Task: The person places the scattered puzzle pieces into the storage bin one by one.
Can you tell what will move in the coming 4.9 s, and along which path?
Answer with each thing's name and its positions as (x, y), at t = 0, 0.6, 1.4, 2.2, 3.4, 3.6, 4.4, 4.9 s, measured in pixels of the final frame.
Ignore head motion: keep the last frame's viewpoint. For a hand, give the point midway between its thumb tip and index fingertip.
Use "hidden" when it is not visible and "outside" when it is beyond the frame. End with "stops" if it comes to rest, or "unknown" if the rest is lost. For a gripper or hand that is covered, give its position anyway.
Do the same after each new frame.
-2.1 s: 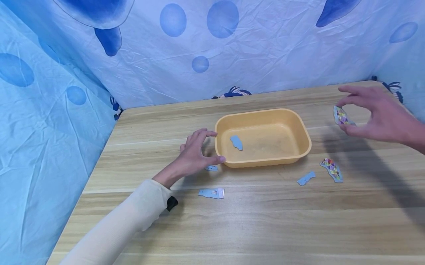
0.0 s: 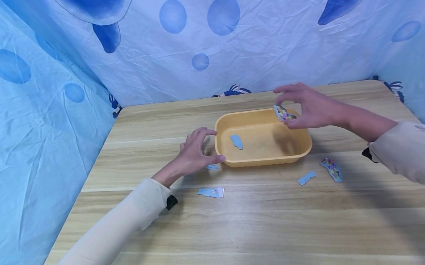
curved multicolored puzzle piece: (283, 114) (267, 120) (254, 130) (250, 135) (249, 137) (248, 138) (248, 140) (252, 142)
right hand: (279, 116) (263, 121) (250, 132) (247, 137) (247, 139) stops

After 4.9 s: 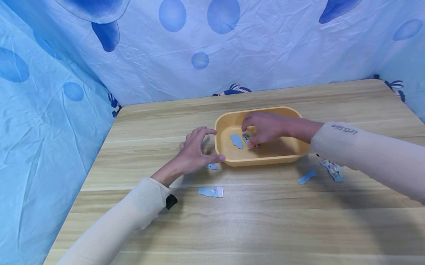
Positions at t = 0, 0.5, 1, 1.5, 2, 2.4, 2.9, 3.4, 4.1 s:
right hand: (244, 139) (251, 138) (258, 133) (268, 127) (280, 125) (288, 125) (297, 125) (306, 125) (319, 130)

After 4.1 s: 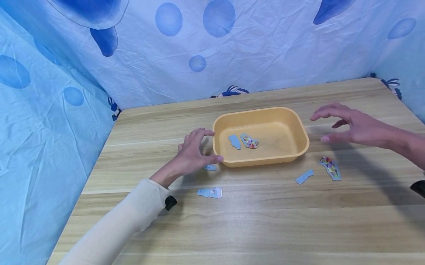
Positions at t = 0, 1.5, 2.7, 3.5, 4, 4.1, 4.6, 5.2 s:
tapered multicolored puzzle piece: (330, 168) (330, 168) (330, 168) (329, 166) (328, 166) (328, 166) (328, 164) (333, 158)
right hand: (315, 129) (328, 151) (328, 165) (328, 169) (326, 171) (326, 171) (325, 169) (330, 162)

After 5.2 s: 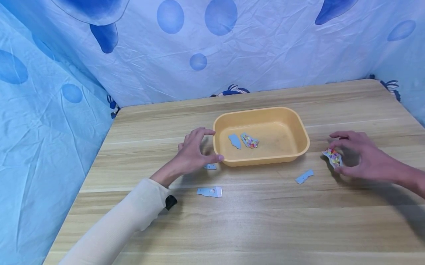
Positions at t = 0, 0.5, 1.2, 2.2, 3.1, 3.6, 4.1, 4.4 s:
tapered multicolored puzzle piece: (333, 158) (337, 150) (340, 133) (326, 114) (299, 104) (284, 111) (273, 119) (270, 122)
right hand: (330, 162) (335, 152) (339, 135) (323, 116) (298, 107) (281, 113) (269, 121) (267, 125)

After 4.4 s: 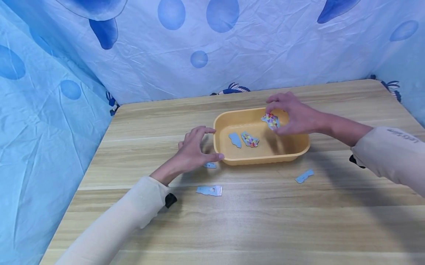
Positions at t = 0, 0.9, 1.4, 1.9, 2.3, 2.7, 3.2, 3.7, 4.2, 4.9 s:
tapered multicolored puzzle piece: (272, 121) (267, 135) stops
right hand: (268, 124) (264, 136) (264, 137) (264, 134) (264, 131) (268, 125) (276, 121) (288, 120) (303, 121) (311, 131)

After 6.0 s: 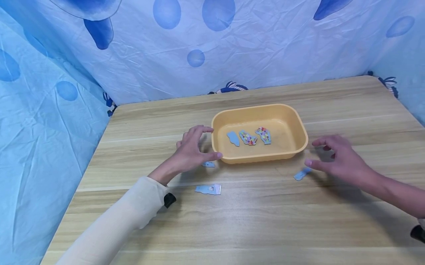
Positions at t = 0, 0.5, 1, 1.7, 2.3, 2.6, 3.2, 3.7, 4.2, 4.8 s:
narrow light blue puzzle piece: (303, 174) (303, 174) (303, 174) (302, 173) (299, 172) (300, 171) (302, 168) (306, 165) (313, 161) (319, 145)
right hand: (308, 154) (306, 170) (304, 173) (304, 175) (304, 177) (305, 177) (307, 174) (313, 172) (322, 167) (328, 150)

